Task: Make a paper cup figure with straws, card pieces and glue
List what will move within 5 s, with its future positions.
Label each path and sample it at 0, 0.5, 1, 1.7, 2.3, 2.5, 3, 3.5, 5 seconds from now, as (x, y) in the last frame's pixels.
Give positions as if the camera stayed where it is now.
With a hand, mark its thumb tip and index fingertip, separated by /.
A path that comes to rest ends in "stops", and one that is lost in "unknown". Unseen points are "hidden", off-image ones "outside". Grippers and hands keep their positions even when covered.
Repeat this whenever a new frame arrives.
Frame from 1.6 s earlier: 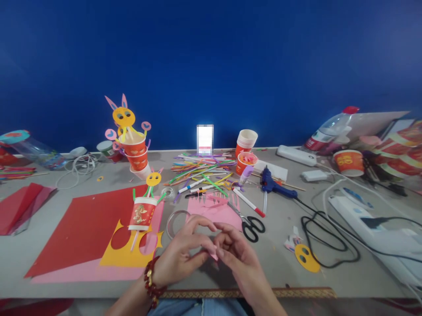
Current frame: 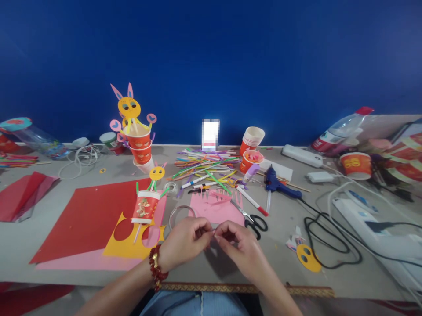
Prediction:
pink card circle with blue heart: (214, 233) (214, 236) (215, 234) (213, 229) (209, 203) (208, 202) (207, 205) (206, 208) (208, 212)
left hand: (211, 234)/(212, 242) (211, 236)/(213, 242) (212, 236)/(211, 242) (215, 232)/(210, 242) (207, 205)/(204, 211) (208, 204)/(205, 210) (206, 207)/(206, 215) (203, 211)/(205, 215) (203, 213)/(206, 216)
right hand: (216, 235)/(216, 240) (218, 235)/(216, 241) (218, 234)/(218, 219) (218, 230)/(217, 222) (215, 204)/(212, 194) (215, 205)/(213, 196) (216, 208)/(211, 208) (212, 211)/(208, 212) (212, 210)/(209, 214)

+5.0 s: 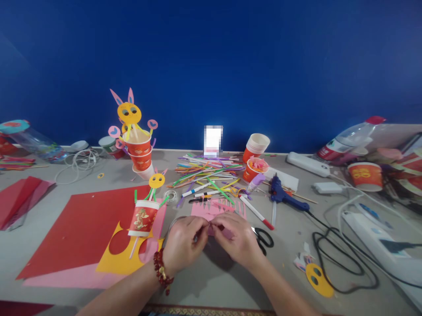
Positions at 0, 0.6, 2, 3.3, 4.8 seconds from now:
pink card circle with blue heart: (210, 226) (211, 227) (210, 220) (217, 221) (205, 227)
left hand: (204, 228)/(208, 231) (204, 229)/(208, 233) (209, 222)/(207, 226) (159, 214)/(159, 204) (143, 213)/(134, 199)
right hand: (215, 225)/(212, 230) (214, 226)/(214, 233) (214, 218)/(216, 228) (218, 222)/(222, 229) (212, 228)/(211, 231)

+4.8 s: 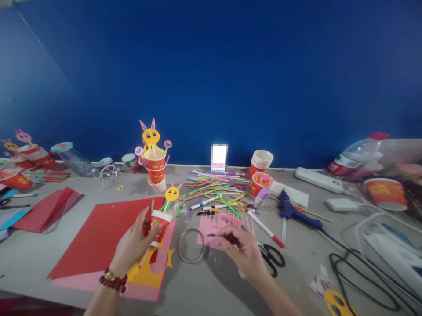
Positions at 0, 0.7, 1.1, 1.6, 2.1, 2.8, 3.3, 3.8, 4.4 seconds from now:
red paper cup figure with yellow face and green straw arms: (158, 228) (212, 239) (215, 245) (215, 244) (218, 246) (219, 247) (221, 249) (221, 249) (219, 247)
pink card circle with blue heart: (212, 236) (251, 220) (247, 218) (246, 215) (244, 215) (245, 217) (247, 220) (247, 219) (244, 218)
left hand: (156, 222)/(149, 209) (213, 238)/(198, 215) (218, 243)/(203, 219) (218, 244)/(204, 221) (222, 245)/(207, 225) (222, 246)/(208, 225) (225, 250)/(210, 226) (225, 250)/(209, 226) (222, 250)/(208, 226)
right hand: (218, 237)/(217, 241) (257, 218)/(260, 229) (251, 217)/(256, 228) (252, 216)/(252, 226) (248, 216)/(249, 226) (244, 216)/(247, 221) (245, 217)/(245, 225) stops

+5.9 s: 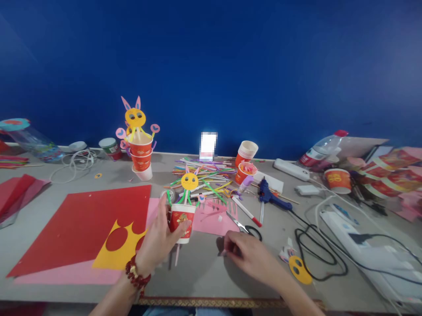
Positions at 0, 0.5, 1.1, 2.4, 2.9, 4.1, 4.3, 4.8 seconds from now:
red paper cup figure with yellow face and green straw arms: (183, 222) (183, 221) (192, 198) stops
pink card circle with blue heart: (224, 249) (204, 221) (210, 214) (210, 219) stops
left hand: (186, 219)/(168, 192) (185, 220)/(184, 205) (205, 220)/(206, 225) (202, 227)/(205, 230) stops
right hand: (230, 252)/(227, 253) (205, 220)/(206, 218) (216, 215)/(216, 217) (213, 223)/(209, 228) (213, 222)/(212, 229) (212, 225)/(208, 229) (212, 224)/(208, 229) (218, 217)/(218, 226)

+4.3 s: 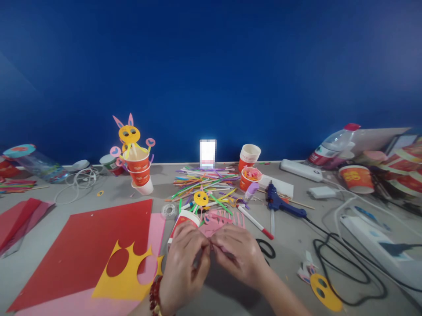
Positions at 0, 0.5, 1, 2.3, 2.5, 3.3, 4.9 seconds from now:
pink card circle with blue heart: (210, 241) (209, 243) (208, 245) (210, 248) (209, 242) (215, 245) (229, 219)
left hand: (204, 248)/(208, 256) (202, 250)/(206, 256) (200, 245)/(205, 252) (210, 242)/(206, 247) (206, 238)/(203, 241) (208, 240)/(209, 234) unknown
right hand: (215, 245)/(210, 251) (221, 236)/(221, 248) (219, 249)/(211, 248) (213, 241)/(216, 249) (215, 235)/(212, 226) (216, 243)/(221, 248) (236, 219)/(236, 224)

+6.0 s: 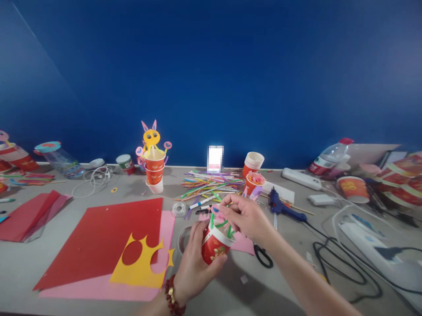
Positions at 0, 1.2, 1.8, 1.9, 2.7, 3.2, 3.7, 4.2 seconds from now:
red paper cup figure with yellow face and green straw arms: (217, 243) (217, 245) (216, 246) (216, 246) (208, 237) (214, 231) (220, 230) (218, 232)
pink card circle with blue heart: hidden hidden hidden hidden (235, 215) (238, 214) (244, 207) (241, 207)
pink card circle with blue heart: (216, 210) (216, 211) (215, 216) (215, 215) (196, 203) (195, 205) (201, 203) (198, 204)
left hand: (221, 254)/(213, 223) (219, 257)/(215, 225) (218, 257)/(215, 225) (219, 258)/(215, 225) (209, 247)/(195, 218) (212, 242)/(201, 212) (204, 201)/(202, 203) (201, 201)/(200, 208)
right hand: (219, 206)/(223, 213) (216, 211)/(215, 215) (218, 213)/(218, 222) (218, 213)/(218, 222) (253, 209)/(249, 216) (214, 241)/(210, 221) (219, 239)/(219, 219) (218, 241)/(215, 221)

